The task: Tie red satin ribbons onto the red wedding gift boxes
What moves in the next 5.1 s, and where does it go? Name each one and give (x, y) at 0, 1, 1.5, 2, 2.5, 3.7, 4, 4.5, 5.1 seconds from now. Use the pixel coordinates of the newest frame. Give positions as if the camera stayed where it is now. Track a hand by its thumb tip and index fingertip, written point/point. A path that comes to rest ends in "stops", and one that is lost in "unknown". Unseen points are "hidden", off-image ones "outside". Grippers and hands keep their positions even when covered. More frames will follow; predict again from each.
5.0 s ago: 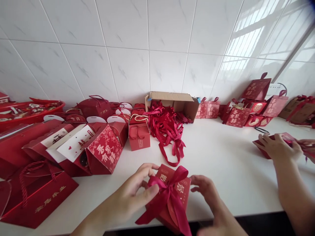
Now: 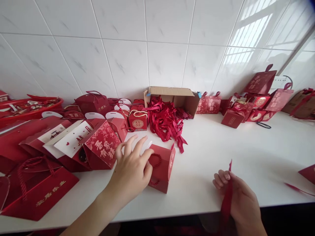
red gift box with rope handle: (158, 168) (159, 169) (160, 172) (161, 173) (156, 178) (157, 175) (169, 185) (168, 185) (166, 181)
long red satin ribbon: (227, 197) (197, 186) (193, 189) (184, 188) (173, 176) (176, 184) (186, 201) (169, 168) (168, 167)
left hand: (144, 159)/(152, 156) (161, 165)/(171, 154) (166, 168)/(176, 162) (164, 159)/(168, 167) (151, 148)/(152, 136) (152, 155)/(149, 152) (159, 171)/(152, 162) (147, 158)/(145, 168) (139, 165)/(140, 167)
right hand: (228, 173)/(229, 181) (187, 161)/(193, 183) (180, 169)/(189, 192) (173, 163)/(179, 184) (177, 145)/(174, 152) (156, 153)/(156, 164) (158, 160)/(156, 170) (159, 161)/(159, 170) (188, 180)/(186, 173)

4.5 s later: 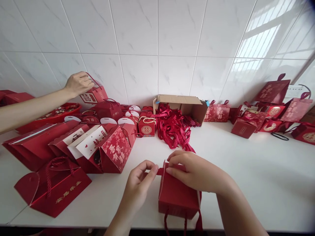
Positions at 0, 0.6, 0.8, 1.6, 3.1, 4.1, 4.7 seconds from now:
long red satin ribbon: (180, 174) (178, 173) (178, 172) (177, 173) (174, 174) (173, 175) (178, 183)
left hand: (158, 163)/(156, 173) (149, 169)/(150, 171) (161, 165)/(157, 178) (130, 163)/(123, 160) (144, 202)/(147, 195) (127, 169)/(126, 175) (130, 143)/(128, 151)
right hand: (170, 166)/(170, 175) (198, 189)/(196, 181) (201, 195)/(198, 187) (216, 165)/(214, 164) (201, 200)/(194, 202) (223, 177)/(220, 174) (226, 148)/(220, 149)

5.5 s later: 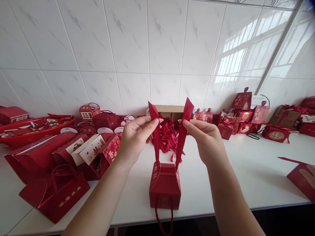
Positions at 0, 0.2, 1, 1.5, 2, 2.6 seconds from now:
long red satin ribbon: (166, 165) (166, 165) (169, 135) (167, 142) (167, 147) (170, 173)
left hand: (160, 119)/(163, 119) (161, 118)/(165, 121) (174, 128)/(169, 111) (164, 129)/(166, 122) (148, 135)/(146, 127) (139, 168)/(141, 166)
right hand: (184, 122)/(180, 126) (183, 122)/(179, 126) (175, 125)/(174, 133) (177, 131)/(165, 139) (199, 144)/(192, 145) (209, 170)/(209, 162)

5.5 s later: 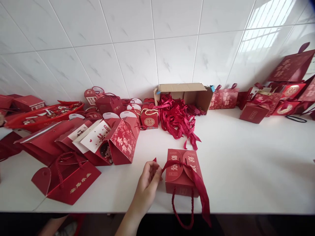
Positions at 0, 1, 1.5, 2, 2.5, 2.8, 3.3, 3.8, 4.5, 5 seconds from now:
left hand: (160, 167)/(160, 169) (161, 166)/(160, 169) (162, 166)/(160, 168) (159, 165)/(158, 165) (173, 186)/(184, 172) (173, 188)/(185, 178) (172, 181)/(179, 184) (174, 187)/(172, 204) (171, 191)/(191, 194) unknown

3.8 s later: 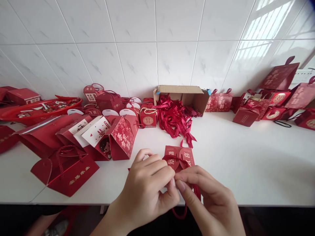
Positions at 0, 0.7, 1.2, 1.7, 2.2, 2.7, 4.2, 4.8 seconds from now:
left hand: (171, 175)/(169, 189) (168, 176)/(186, 178) unknown
right hand: (176, 186)/(169, 180) (199, 178)/(194, 175) (233, 165)/(231, 168) (195, 172)/(199, 172) (193, 159)/(199, 170) (194, 152)/(198, 161) (197, 158)/(203, 166) (213, 156)/(214, 176)

